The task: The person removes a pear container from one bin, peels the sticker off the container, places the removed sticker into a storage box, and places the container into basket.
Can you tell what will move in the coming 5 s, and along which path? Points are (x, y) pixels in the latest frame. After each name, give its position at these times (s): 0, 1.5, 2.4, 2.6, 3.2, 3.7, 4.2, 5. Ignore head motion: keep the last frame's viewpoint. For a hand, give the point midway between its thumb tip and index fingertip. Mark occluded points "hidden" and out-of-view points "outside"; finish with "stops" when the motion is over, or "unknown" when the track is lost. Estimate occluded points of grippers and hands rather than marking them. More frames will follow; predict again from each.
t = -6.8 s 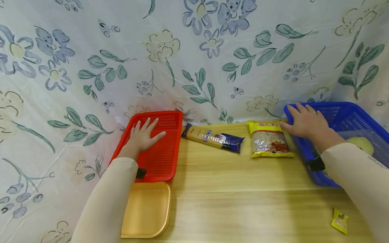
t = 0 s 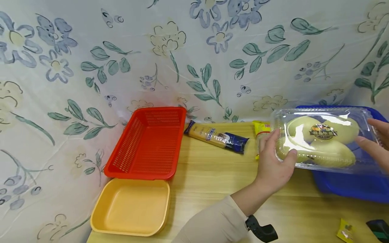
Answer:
clear plastic container of pears: (323, 140) (237, 170) (230, 178) (231, 179) (235, 184) stops
round black and gold sticker: (323, 132) (239, 162) (229, 173) (230, 173) (230, 175) (230, 175) (230, 175) (232, 179)
left hand: (292, 139) (215, 171) (206, 177) (205, 170) (213, 153) (215, 155) (215, 159) (237, 171)
right hand: (368, 128) (268, 163) (260, 172) (262, 166) (248, 152) (246, 156) (246, 159) (246, 160)

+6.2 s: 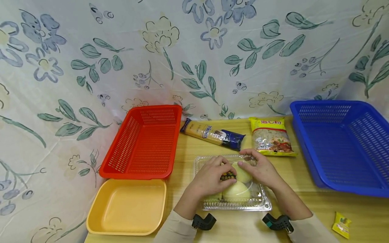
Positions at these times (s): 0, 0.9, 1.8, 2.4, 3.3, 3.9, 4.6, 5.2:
round black and gold sticker: (229, 177) (229, 176) (227, 176) (227, 177) (225, 175) (219, 163) (212, 163) (186, 172)
left hand: (240, 179) (239, 178) (236, 176) (234, 174) (231, 170) (220, 157) (210, 157) (184, 167)

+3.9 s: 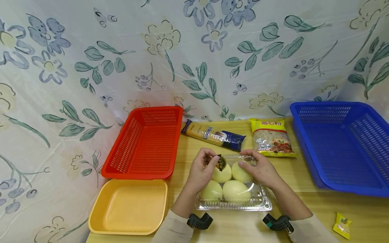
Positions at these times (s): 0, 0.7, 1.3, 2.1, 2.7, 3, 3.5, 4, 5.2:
round black and gold sticker: (219, 163) (213, 162) (187, 171) (143, 194) (145, 198) (146, 201) stops
left hand: (220, 157) (211, 156) (185, 166) (140, 189) (141, 196) (141, 198) (138, 198) (162, 190) (207, 163)

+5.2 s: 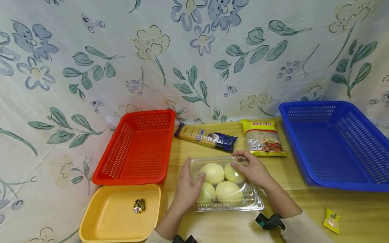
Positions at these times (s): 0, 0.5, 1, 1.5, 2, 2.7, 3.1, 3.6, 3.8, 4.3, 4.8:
clear plastic container of pears: (224, 183) (224, 183) (224, 183) (224, 183) (223, 183) (222, 183) (219, 179) (209, 170) (200, 167) (173, 160) (145, 159)
left hand: (199, 165) (199, 165) (199, 165) (197, 166) (197, 170) (193, 169) (189, 166) (177, 157) (170, 152) (144, 143) (118, 141)
right hand: (235, 158) (235, 158) (240, 156) (247, 163) (248, 167) (249, 165) (248, 159) (239, 152) (231, 149) (202, 148) (174, 148)

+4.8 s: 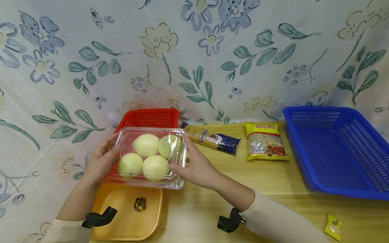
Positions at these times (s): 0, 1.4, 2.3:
clear plastic container of pears: (149, 157) (137, 153) hidden
left hand: (122, 139) (111, 139) unknown
right hand: (179, 148) (159, 145) unknown

